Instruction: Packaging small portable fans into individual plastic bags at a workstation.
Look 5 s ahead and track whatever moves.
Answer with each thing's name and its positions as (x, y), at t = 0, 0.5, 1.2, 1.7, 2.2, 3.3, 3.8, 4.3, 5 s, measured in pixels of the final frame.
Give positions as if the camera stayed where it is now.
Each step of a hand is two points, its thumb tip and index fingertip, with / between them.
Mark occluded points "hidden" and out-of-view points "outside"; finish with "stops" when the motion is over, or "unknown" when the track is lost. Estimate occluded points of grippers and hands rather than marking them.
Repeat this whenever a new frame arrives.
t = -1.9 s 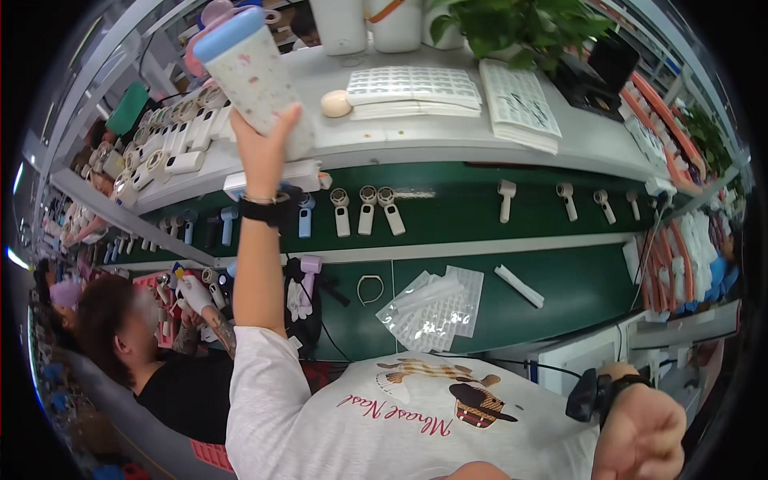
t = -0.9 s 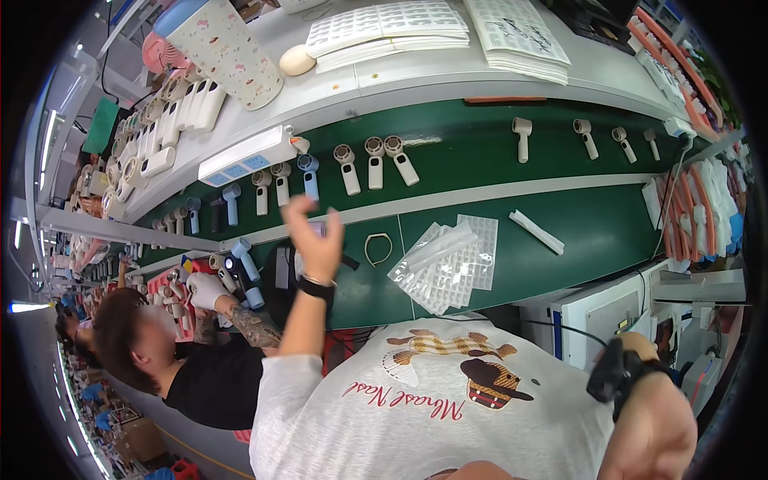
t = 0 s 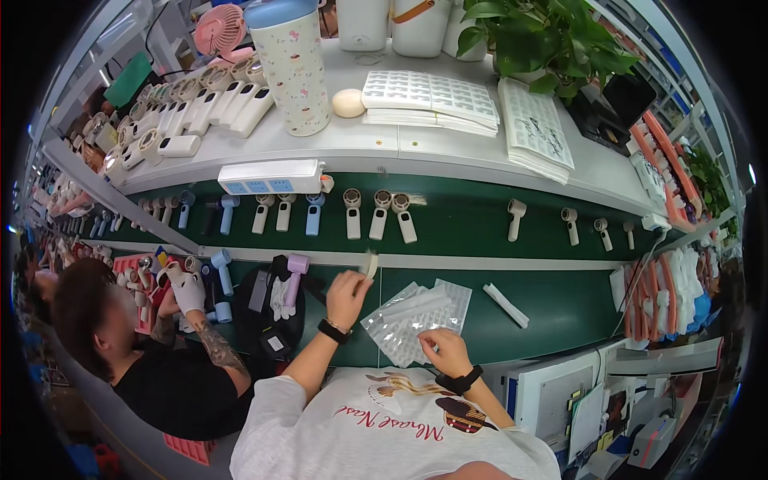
pale yellow fitness band: (371, 266) (421, 142) (468, 80) (439, 91) stops
folded translucent label sheet: (414, 308) (414, 308) (414, 308) (414, 308) (418, 302) (479, 350) (483, 351) (489, 341) (462, 297)
left hand: (367, 282)/(363, 280) (389, 163)/(392, 152) (422, 81)/(432, 77) (379, 73)/(394, 56) (400, 316)/(398, 302) (470, 344)/(466, 334) (476, 340)/(469, 337) (481, 328)/(472, 325) (445, 232)/(426, 218)
right hand: (423, 342)/(422, 338) (433, 349)/(431, 347) (462, 354)/(461, 352) (478, 360)/(477, 358) (466, 348)/(465, 345) (491, 343)/(496, 342) (501, 340)/(503, 336) (502, 328)/(502, 320) (491, 296)/(495, 271)

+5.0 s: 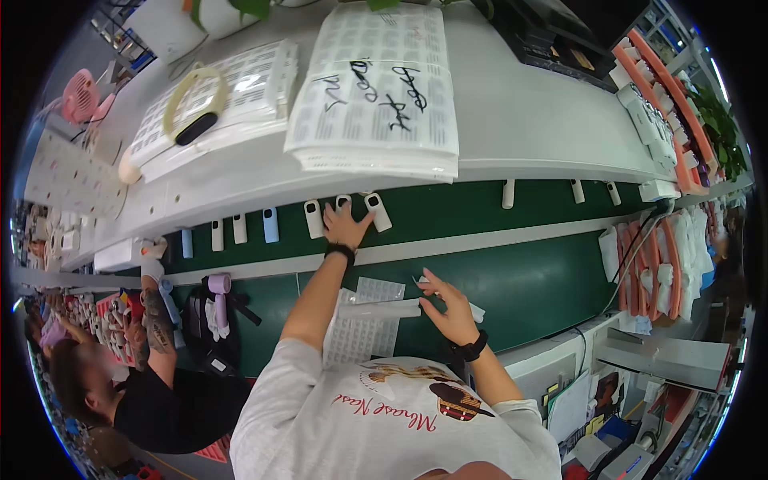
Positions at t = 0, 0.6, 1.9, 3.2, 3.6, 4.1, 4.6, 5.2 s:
cream handheld fan: (378, 211) (380, 219) (387, 278) (423, 207) stops
cream handheld fan: (343, 204) (368, 218) (352, 302) (422, 223) stops
folded translucent label sheet: (384, 310) (388, 309) hidden (376, 301) (386, 326) (392, 346) (392, 336) (396, 318)
left hand: (376, 217)/(353, 204) (370, 220)/(380, 209) (333, 290)/(370, 273) (393, 280)/(395, 260) (372, 323)/(368, 317) (389, 334)/(384, 329) (384, 321)/(381, 324) (385, 198)/(351, 186)
right hand: (423, 304)/(423, 275) (422, 288)/(439, 253) (394, 331)/(391, 322) (392, 311)/(390, 303) (401, 324)/(400, 316) (403, 338)/(406, 318) (408, 328)/(409, 302) (422, 313)/(444, 277)

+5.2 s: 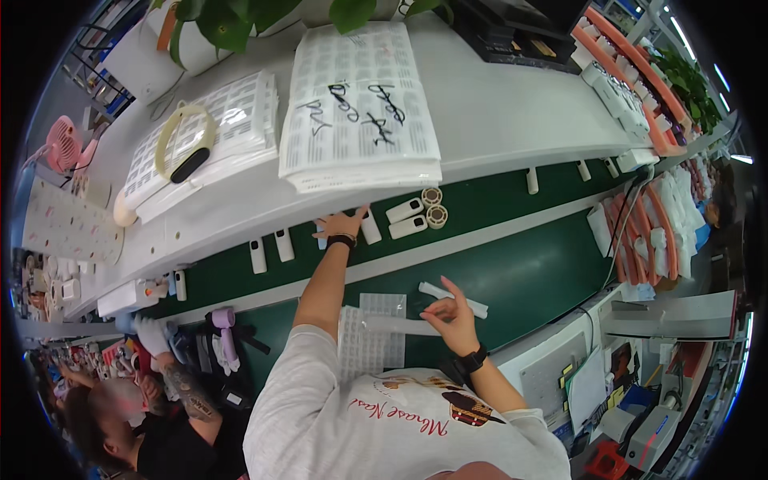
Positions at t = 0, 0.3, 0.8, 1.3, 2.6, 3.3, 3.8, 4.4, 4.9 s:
cream handheld fan: (368, 223) (362, 243) (337, 320) (364, 374) (400, 251) (390, 217) (394, 215) (422, 223) (422, 223)
blue handheld fan: (322, 234) (334, 228) (398, 448) outside (403, 242) (409, 191) (389, 196) (406, 204) (406, 204)
folded translucent label sheet: (400, 325) (403, 331) (398, 345) (404, 358) (402, 334) (400, 326) (388, 329) (396, 329) (404, 328)
left hand: (370, 210)/(335, 202) (372, 215)/(346, 201) (319, 298)/(346, 276) (340, 340)/(371, 316) (394, 255)/(387, 226) (389, 223)/(388, 208) (382, 226)/(381, 212) (388, 339)/(388, 318) (390, 324)/(392, 309)
right hand: (424, 317)/(440, 279) (423, 314)/(450, 272) (395, 332)/(413, 280) (401, 344)/(423, 299) (422, 317)/(434, 319) (427, 321)/(436, 322) (408, 330)/(413, 325) (401, 326)/(398, 317) (426, 332)/(423, 330)

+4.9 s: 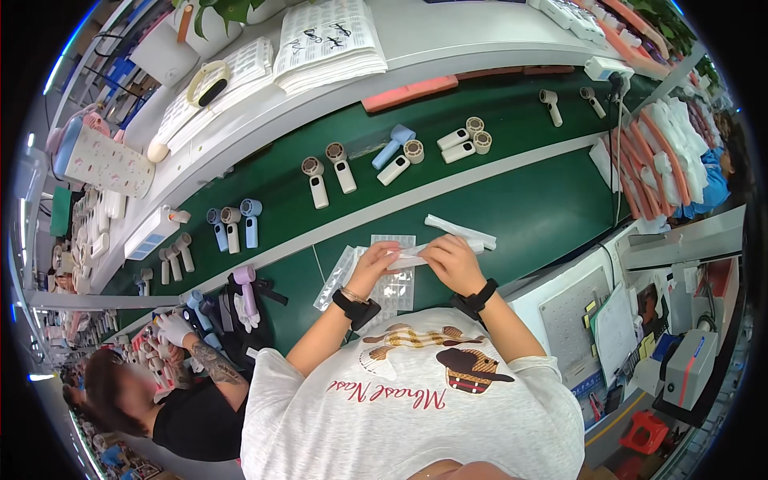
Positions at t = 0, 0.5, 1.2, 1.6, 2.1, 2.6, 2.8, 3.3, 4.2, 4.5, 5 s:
cream handheld fan: (341, 167) (341, 167) (341, 167) (341, 167) (341, 167) (387, 164) (376, 174) (374, 188) (380, 194) (382, 194) (373, 167)
cream handheld fan: (316, 182) (316, 182) (316, 182) (316, 182) (316, 182) (364, 184) (354, 204) (353, 221) (355, 225) (359, 227) (384, 181)
folded translucent label sheet: (408, 258) (407, 270) (412, 271) (430, 250) (477, 250) stops
left hand: (395, 256)/(397, 245) (400, 266)/(401, 254) (406, 265)/(411, 256) (423, 249)/(428, 238) (373, 164)/(349, 165) (359, 169)/(380, 152) (333, 188)/(358, 172) (331, 209)/(354, 199) (338, 225)/(364, 205) (342, 231)/(371, 205) (385, 191)/(385, 176)
right hand: (428, 259)/(426, 256) (422, 267)/(420, 262) (414, 264)/(406, 249) (425, 258)/(419, 235) (433, 241)/(442, 205) (422, 204)/(432, 173) (408, 211)/(415, 179) (411, 225)/(423, 186) (400, 261)/(404, 223) (397, 257)/(407, 228) (431, 271)/(436, 261)

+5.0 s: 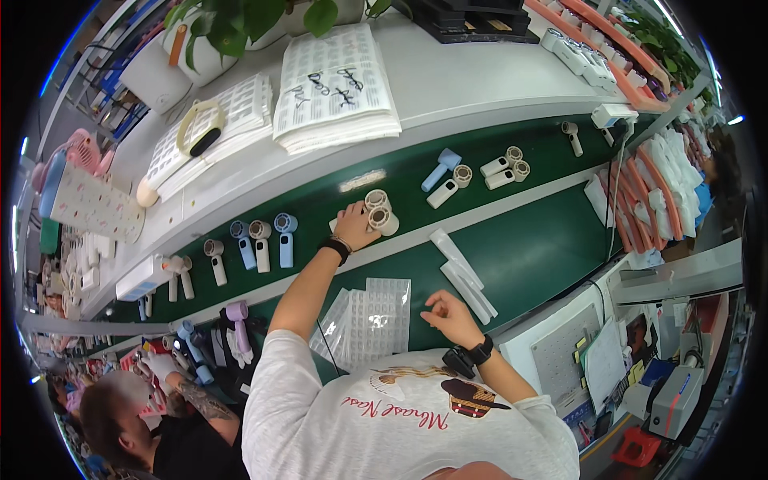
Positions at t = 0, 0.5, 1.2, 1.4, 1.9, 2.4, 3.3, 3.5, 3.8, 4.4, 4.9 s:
cream handheld fan: (260, 245) (260, 245) (260, 245) (260, 245) (260, 245) (260, 245) (260, 245) (260, 245) (260, 245) (260, 245) (275, 219)
pile of translucent label sheets: (367, 322) (367, 322) (357, 323) (346, 324) (344, 322) (309, 324) stops
flat translucent label sheet: (386, 314) (386, 314) (381, 317) (364, 325) (368, 323) (364, 365) (362, 372) (356, 373) (352, 369) (329, 337) (329, 337)
left hand: (378, 231)/(379, 214) (371, 257)/(363, 240) (376, 331)/(356, 299) (356, 337)/(348, 304) (359, 318)/(348, 308) (367, 350)/(361, 337) (351, 356)/(345, 353) (346, 354)/(341, 351) (344, 349)/(338, 346) (313, 271)/(291, 259) (314, 237)/(305, 230)
right hand: (423, 316)/(429, 306) (422, 314)/(423, 304) (418, 344)/(417, 336) (423, 351)/(423, 342) (412, 355)/(410, 346) (392, 345)/(383, 330) (379, 350)/(382, 343) (376, 349)/(374, 340) (360, 348)/(350, 339) (364, 314)/(360, 280) (356, 295)/(361, 260)

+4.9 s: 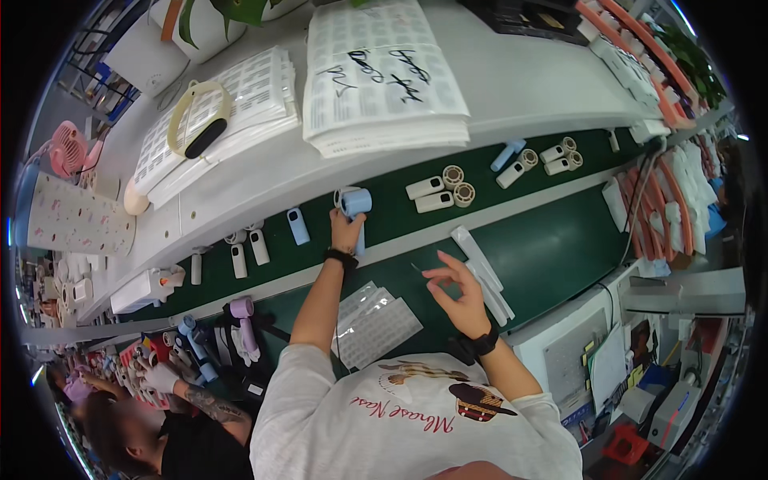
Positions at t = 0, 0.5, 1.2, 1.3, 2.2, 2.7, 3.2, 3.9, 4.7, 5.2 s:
blue handheld fan: (358, 212) (361, 358) (357, 389) (357, 387) (338, 348) (403, 211) (408, 202) stops
cream handheld fan: (341, 200) (384, 331) (383, 358) (382, 355) (364, 319) (394, 192) (402, 185) stops
flat translucent label sheet: (384, 331) (384, 331) (384, 331) (384, 331) (384, 331) (384, 331) (384, 331) (367, 340) (364, 345) (370, 289)
left hand: (364, 215)/(350, 205) (340, 317)/(363, 289) (332, 341)/(357, 321) (331, 341)/(355, 319) (328, 326)/(350, 298) (405, 225)/(402, 198) (381, 265)/(376, 244) (360, 326)/(357, 323) (366, 308)/(362, 303) (335, 205)/(313, 202)
right hand: (432, 291)/(441, 253) (421, 322)/(433, 273) (422, 331)/(434, 307) (421, 336)/(426, 320) (387, 340)/(400, 340) (415, 310)/(427, 313) (412, 299)/(420, 297) (380, 324)/(377, 315) (388, 335)/(379, 323) (410, 308)/(418, 279)

